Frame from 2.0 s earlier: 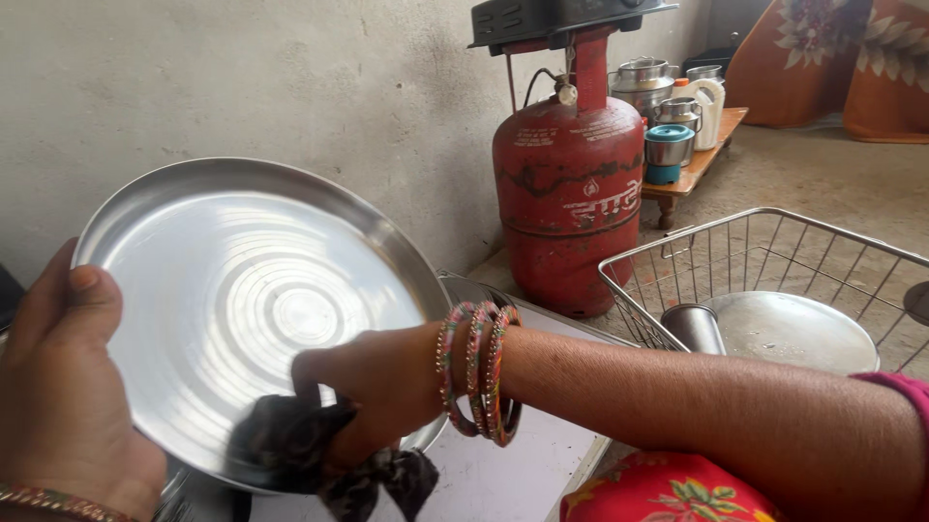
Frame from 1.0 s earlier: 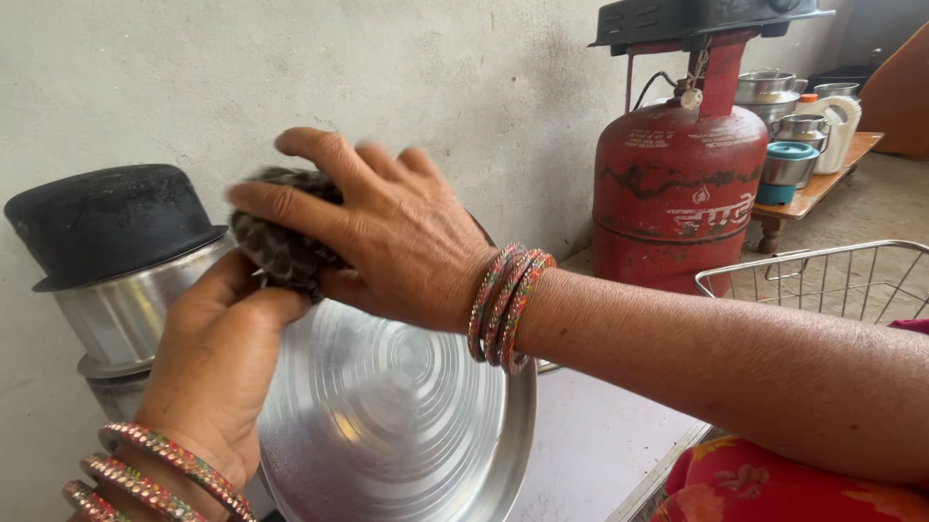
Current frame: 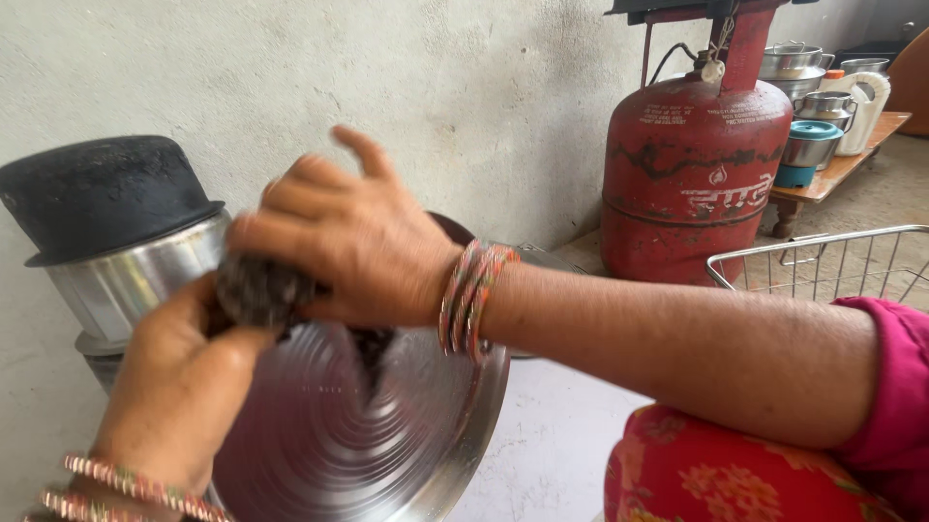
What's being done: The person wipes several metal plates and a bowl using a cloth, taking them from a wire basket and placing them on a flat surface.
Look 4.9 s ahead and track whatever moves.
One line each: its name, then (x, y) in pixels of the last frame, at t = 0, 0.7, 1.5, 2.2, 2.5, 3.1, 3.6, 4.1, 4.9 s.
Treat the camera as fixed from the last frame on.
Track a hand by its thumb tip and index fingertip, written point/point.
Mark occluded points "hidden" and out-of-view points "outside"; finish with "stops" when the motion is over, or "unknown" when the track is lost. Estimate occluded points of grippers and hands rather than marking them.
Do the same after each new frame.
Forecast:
round steel plate with raised rim: (356, 384) (358, 364) (377, 318) (369, 295) (428, 303) (388, 256) (472, 292) (435, 253) (423, 235)
dark patterned cloth: (269, 287) (382, 189) (433, 179) (366, 376) (331, 304) (489, 336) (411, 269) (382, 310) (524, 311)
left hand: (280, 315)/(282, 282) (261, 287)/(269, 269) (214, 238)/(223, 215) (223, 214)/(232, 199) (294, 205)/(303, 180) (259, 183)/(261, 160) (355, 187)/(345, 166) (308, 167)/(295, 152) (313, 140)/(300, 120)
right hand: (305, 298)/(250, 229) (388, 213)/(390, 143) (454, 197)/(466, 120) (419, 425)/(368, 439) (405, 362)/(350, 374) (487, 326)/(488, 272) (417, 260)/(395, 193) (441, 322)/(369, 269) (527, 299)/(516, 251)

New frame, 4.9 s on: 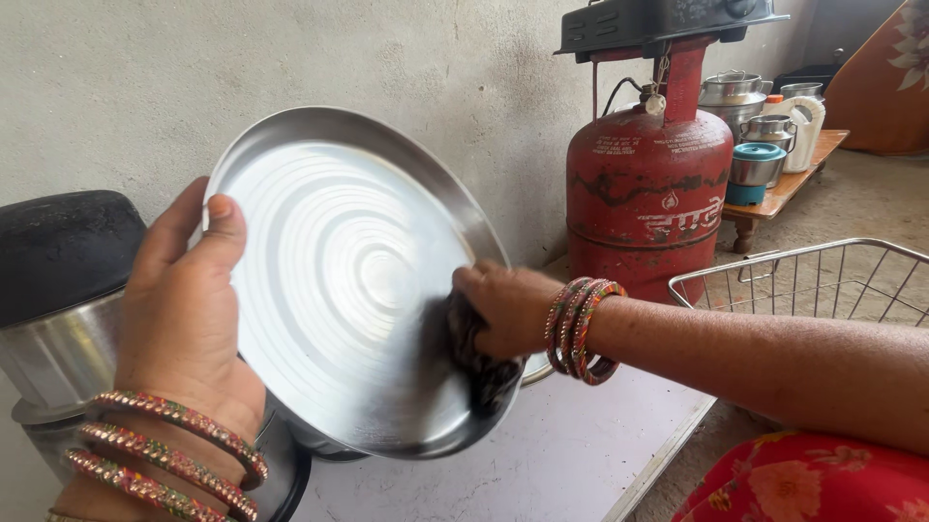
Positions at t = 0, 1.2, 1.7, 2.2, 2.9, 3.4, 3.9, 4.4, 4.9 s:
round steel plate with raised rim: (363, 283) (384, 341) (434, 351) (368, 352) (355, 335) (308, 310) (369, 341) (364, 358) (348, 371)
dark patterned cloth: (479, 348) (483, 310) (353, 340) (441, 336) (405, 254) (366, 450) (411, 270) (294, 347) (461, 304)
left hand: (236, 198)/(227, 176) (261, 233)/(262, 221) (341, 227)/(349, 224) (273, 231)/(274, 219) (241, 237)/(246, 228) (200, 235)/(158, 217) (270, 243)/(256, 224) (254, 250)/(254, 236) (254, 262)/(249, 239)
right hand: (481, 335)/(468, 287) (498, 323)/(476, 273) (395, 350)/(339, 276) (487, 409)/(454, 411) (427, 269)/(411, 214) (354, 434)/(341, 413) (405, 217)/(405, 217) (351, 429)/(270, 378) (481, 330)/(457, 307)

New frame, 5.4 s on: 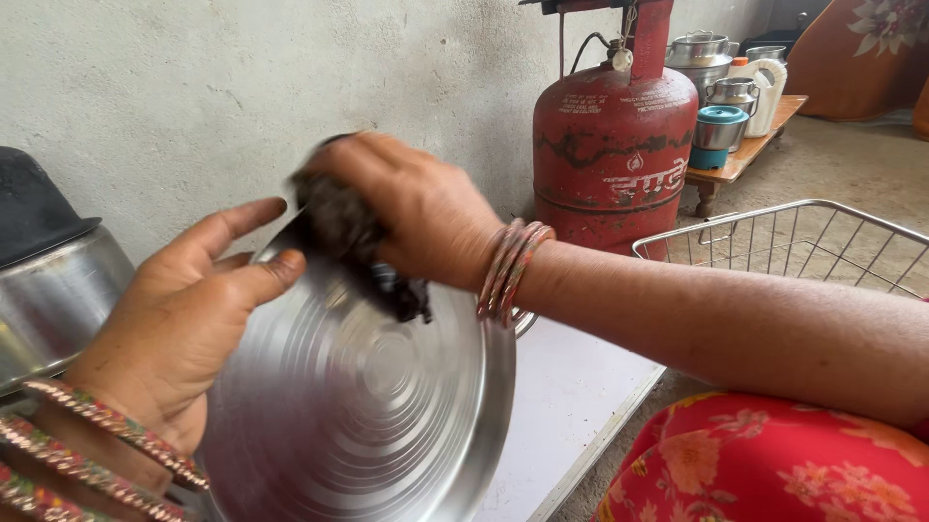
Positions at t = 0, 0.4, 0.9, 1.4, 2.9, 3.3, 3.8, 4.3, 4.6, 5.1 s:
round steel plate with raised rim: (363, 377) (271, 280) (187, 271) (226, 309) (371, 422) (357, 355) (297, 272) (322, 276) (347, 293) (254, 252)
dark patterned cloth: (348, 232) (463, 336) (372, 379) (371, 360) (364, 281) (455, 147) (457, 235) (276, 323) (372, 173) (364, 323)
left hand: (299, 257)/(288, 215) (139, 188)/(140, 165) (81, 241)/(77, 235) (153, 274)/(100, 245) (399, 363)/(368, 330) (341, 270)/(315, 265) (144, 190)/(206, 230) (131, 200)/(202, 203) (190, 180)/(233, 186) (147, 201)/(190, 204)
right hand: (358, 244)/(311, 174) (463, 301)/(462, 303) (382, 346)/(373, 361) (381, 393)/(339, 357) (392, 304)/(361, 228) (435, 175)/(424, 149) (459, 263)/(447, 249) (314, 402)/(235, 259) (372, 216)/(375, 120) (357, 332)/(374, 338)

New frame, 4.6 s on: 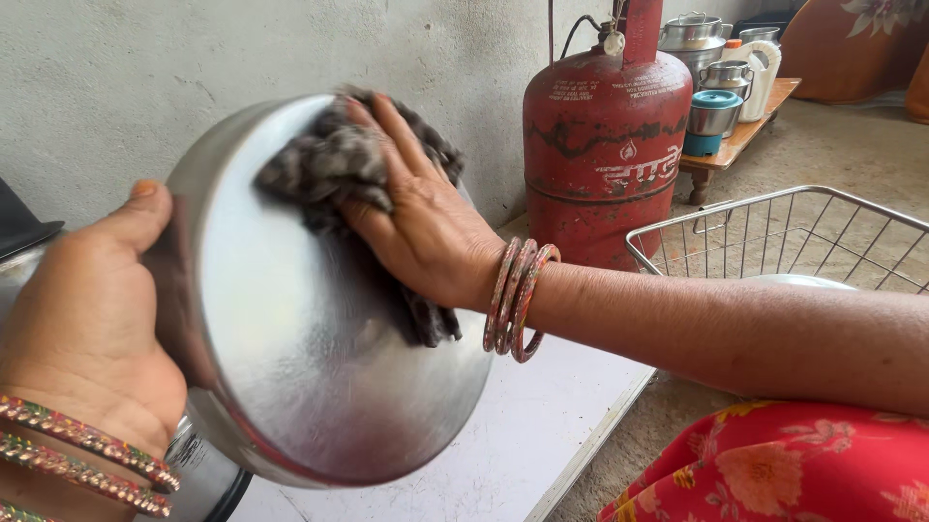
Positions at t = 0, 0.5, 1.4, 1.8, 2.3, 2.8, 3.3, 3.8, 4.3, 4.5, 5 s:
round steel plate with raised rim: (327, 293) (227, 252) (262, 287) (309, 370) (294, 406) (338, 409) (317, 397) (328, 405) (331, 408) (325, 409) (336, 340)
dark patterned cloth: (348, 167) (346, 324) (358, 345) (312, 212) (242, 291) (280, 240) (415, 246) (350, 238) (299, 253) (335, 240) (435, 153)
left hand: (151, 177)/(201, 183) (105, 200)/(156, 203) (109, 199)/(164, 211) (202, 227)/(227, 235) (139, 199)/(223, 230) (159, 207)/(288, 266) (148, 183)/(299, 276) (181, 198)/(302, 277) (168, 194)/(296, 277) (167, 199)/(296, 275) (193, 183)/(264, 264)
right hand: (350, 212)/(350, 111) (338, 333)/(359, 339) (330, 345)/(325, 352) (304, 230)/(334, 169) (307, 336)/(205, 288) (278, 265)/(280, 219) (371, 193)/(381, 201) (334, 213)/(343, 207) (306, 227)/(305, 207) (332, 207)/(333, 177) (433, 98)/(428, 115)

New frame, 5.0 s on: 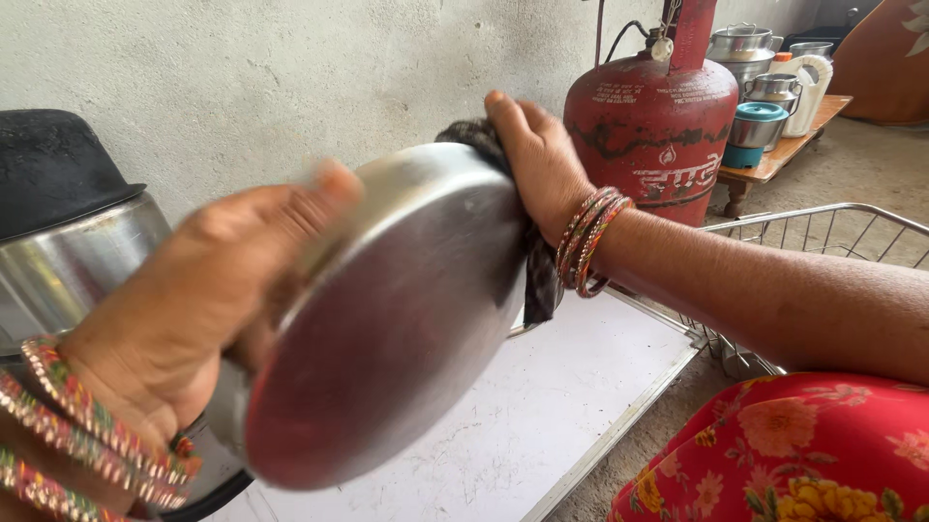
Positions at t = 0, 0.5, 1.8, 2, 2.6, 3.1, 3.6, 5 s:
round steel plate with raised rim: (389, 319) (410, 364) (356, 338) (373, 332) (400, 376) (392, 329) (405, 388) (370, 279)
dark patterned cloth: (486, 149) (413, 174) (528, 231) (497, 157) (419, 193) (488, 150) (404, 211) (409, 151)
left hand: (277, 164)/(326, 244) (454, 255)/(429, 230) (332, 233)/(278, 217) (369, 244)/(351, 223) (432, 287)/(421, 246) (388, 265)/(376, 225) (431, 298)/(416, 246) (236, 152)/(273, 174)
right hand: (490, 96)/(480, 112) (408, 115)/(418, 134) (492, 128)/(474, 167) (484, 102)/(464, 128) (412, 149)/(418, 166) (486, 99)/(468, 121) (382, 171)/(404, 194) (410, 182)/(409, 106)

